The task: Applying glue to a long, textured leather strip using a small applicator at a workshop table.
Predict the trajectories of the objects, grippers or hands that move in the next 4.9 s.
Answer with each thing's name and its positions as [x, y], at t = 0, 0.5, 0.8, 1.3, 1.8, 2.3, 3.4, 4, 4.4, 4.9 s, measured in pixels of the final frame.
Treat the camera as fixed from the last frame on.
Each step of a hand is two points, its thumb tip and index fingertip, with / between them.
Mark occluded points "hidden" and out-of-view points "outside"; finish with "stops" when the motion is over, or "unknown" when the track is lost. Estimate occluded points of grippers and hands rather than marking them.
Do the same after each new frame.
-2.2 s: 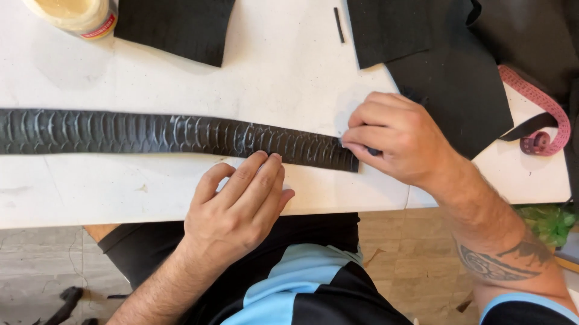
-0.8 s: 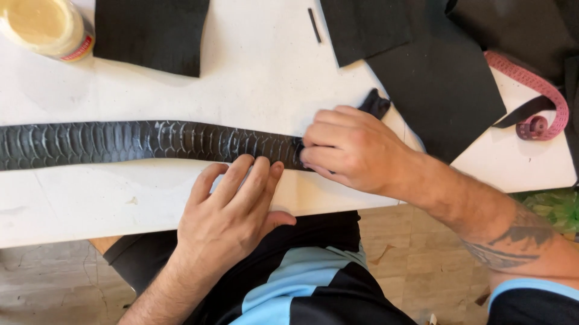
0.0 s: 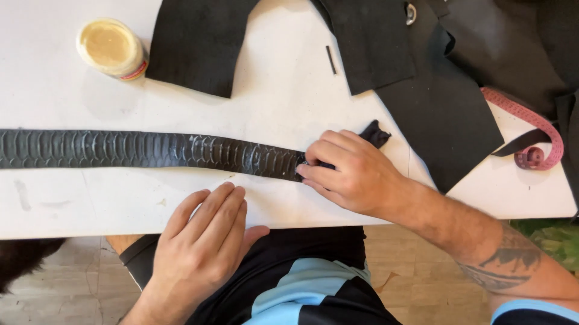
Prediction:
long scale-textured black leather strip: [185, 151] [165, 155] [162, 155] [155, 151] [150, 150] [150, 152] [144, 154] [162, 155] stops
small dark applicator rag: [366, 138] [332, 140] [310, 133] [261, 123] [271, 110] [282, 101] [283, 100] [339, 131] [319, 124] [318, 127]
left hand: [270, 225]/[242, 207] [221, 196]/[189, 173] [218, 196]/[187, 172] [211, 192]/[183, 176] [208, 188]/[182, 173] [219, 198]/[182, 175] [222, 197]/[184, 173] [226, 193]/[189, 176] [217, 191]/[189, 177] [207, 186]/[191, 177]
right hand: [302, 171]/[307, 170] [272, 163]/[280, 171] [249, 159]/[255, 168] [193, 169]/[216, 171] [214, 149]/[224, 159] [218, 137]/[233, 148] [214, 147]/[221, 149] [272, 166]/[282, 173] [254, 163]/[266, 171] [253, 164]/[269, 173]

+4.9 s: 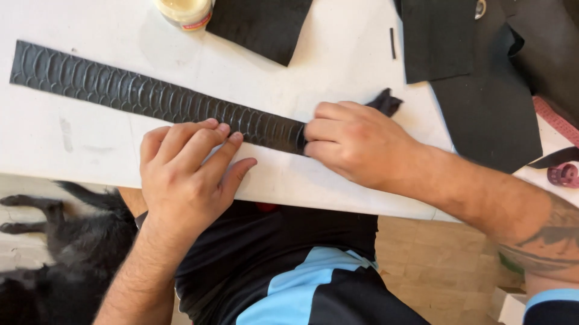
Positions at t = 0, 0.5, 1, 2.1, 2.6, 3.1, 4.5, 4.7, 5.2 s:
long scale-textured black leather strip: [217, 113] [218, 109] [250, 135] [233, 143] [322, 116] [366, 114] [338, 127] [336, 131] [329, 135]
small dark applicator rag: [381, 105] [400, 110] [476, 187] [370, 162] [458, 16] [529, 37] [372, 121] [361, 123] [370, 113]
left hand: [256, 150]/[239, 138] [254, 146]/[238, 135] [302, 177]/[273, 151] [199, 158]/[184, 136] [263, 147]/[275, 125] [317, 185]/[304, 158] [290, 185]/[292, 166] stops
right hand: [303, 134]/[318, 147] [325, 141]/[335, 151] [490, 179]/[501, 160] [349, 182]/[321, 102] [439, 46]/outside [480, 19]/[517, 33] [358, 120]/[360, 116] [350, 121]/[353, 120] [336, 111]/[339, 110]

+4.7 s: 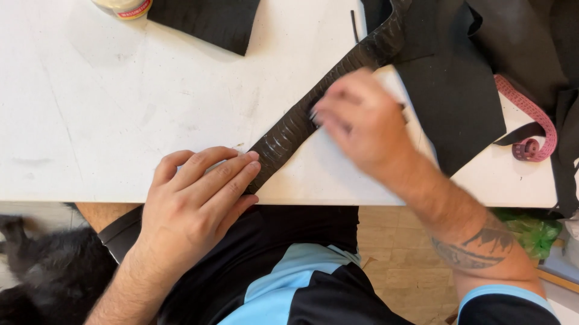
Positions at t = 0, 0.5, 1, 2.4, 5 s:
long scale-textured black leather strip: [299, 124] [292, 129] [278, 145] [324, 96] hidden
small dark applicator rag: [326, 114] [333, 104] [309, 119] [386, 132] [374, 144]
left hand: [257, 187]/[256, 164] [255, 187]/[252, 165] [254, 186]/[248, 165] [301, 171]/[338, 70] unknown
right hand: [315, 113]/[317, 111] [299, 104]/[301, 102] [276, 117]/[279, 115] [370, 112]/[370, 113] [359, 127]/[360, 129]

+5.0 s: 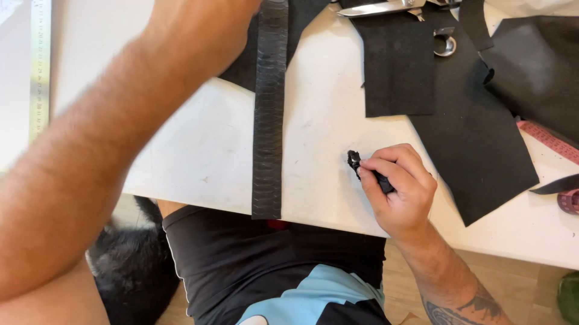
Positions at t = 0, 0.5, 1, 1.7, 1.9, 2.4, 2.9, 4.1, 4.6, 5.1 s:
long scale-textured black leather strip: hidden hidden hidden [243, 72] [243, 75] [245, 72] [240, 68] [239, 85] [242, 86] [241, 93]
small dark applicator rag: [375, 177] [372, 171] [362, 178] [302, 97] [303, 91] [307, 82] [298, 101] [276, 134] [284, 104] [273, 117]
right hand: [363, 161]/[363, 163] [362, 153]/[362, 157] [350, 166]/[352, 166] [248, 140]/[255, 141] [245, 139]/[258, 141] [251, 115]/[258, 122] [244, 136]/[251, 141] [240, 153]/[245, 150] [230, 165]/[246, 167] [227, 155]/[245, 161]

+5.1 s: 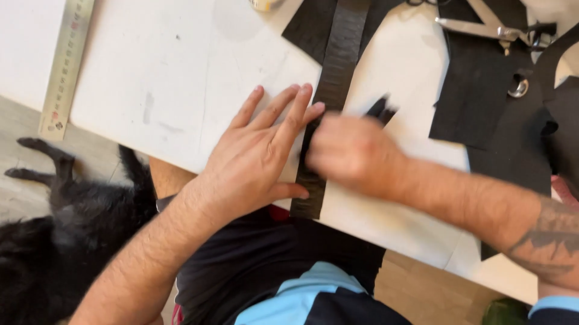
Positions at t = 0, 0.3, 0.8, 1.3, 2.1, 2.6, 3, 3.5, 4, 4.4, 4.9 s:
long scale-textured black leather strip: [337, 72] [341, 68] [337, 79] [335, 78] [328, 75] [325, 73] [327, 63] [329, 82] [322, 100] [328, 82] [331, 70]
small dark applicator rag: [378, 112] [381, 110] [382, 127] [364, 156] [353, 114] [374, 88] [380, 69] [371, 111] [380, 96] [370, 92] [392, 72]
left hand: [300, 196]/[309, 90] [301, 193]/[307, 87] [296, 196]/[313, 90] [295, 193]/[310, 100] [293, 215]/[290, 97] [296, 194]/[302, 70] [295, 195]/[301, 70] [293, 197]/[303, 72] [292, 196]/[308, 75] [291, 201]/[306, 76] [292, 203]/[312, 81]
right hand: [312, 139]/[323, 149] [306, 152]/[319, 159] [319, 160]/[330, 171] [337, 149]/[337, 149] [298, 146]/[306, 151] [301, 129]/[310, 134] [300, 123]/[318, 132] [302, 151]/[312, 151] [311, 137]/[324, 140] [310, 121]/[320, 135] [307, 145]/[316, 150]

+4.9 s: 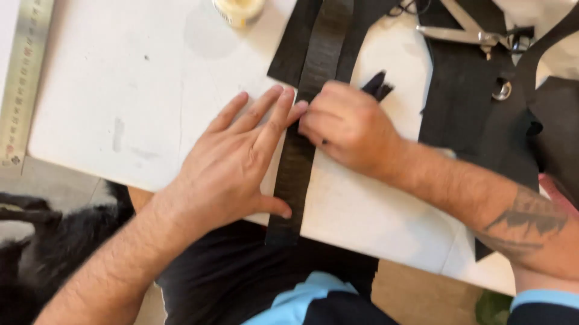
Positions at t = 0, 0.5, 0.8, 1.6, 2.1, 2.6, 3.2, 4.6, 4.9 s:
long scale-textured black leather strip: [312, 86] [307, 91] [312, 110] [321, 116] [326, 109] [335, 102] [335, 98] [334, 113] [332, 106]
small dark applicator rag: [375, 88] [368, 87] [349, 121] [390, 140] [371, 187] [390, 156] [400, 118] [363, 165] [373, 137]
black leather offcut with a curved edge: [303, 43] [303, 43] [303, 43] [303, 43] [366, 92] [393, 46] [335, 74] stops
left hand: [281, 222]/[293, 99] [276, 220]/[291, 97] [276, 219]/[288, 96] [275, 254]/[296, 139] [283, 140]/[312, 65] [313, 31]/[352, 18] [298, 206]/[313, 99] [288, 230]/[303, 117] [289, 237]/[305, 124]
right hand: [292, 168]/[302, 170] [284, 167]/[298, 173] [283, 174]/[295, 176] [363, 126]/[370, 138] [335, 184]/[338, 178] [315, 191]/[315, 187] [316, 148]/[326, 152] [306, 195]/[316, 191] [315, 165]/[323, 167]

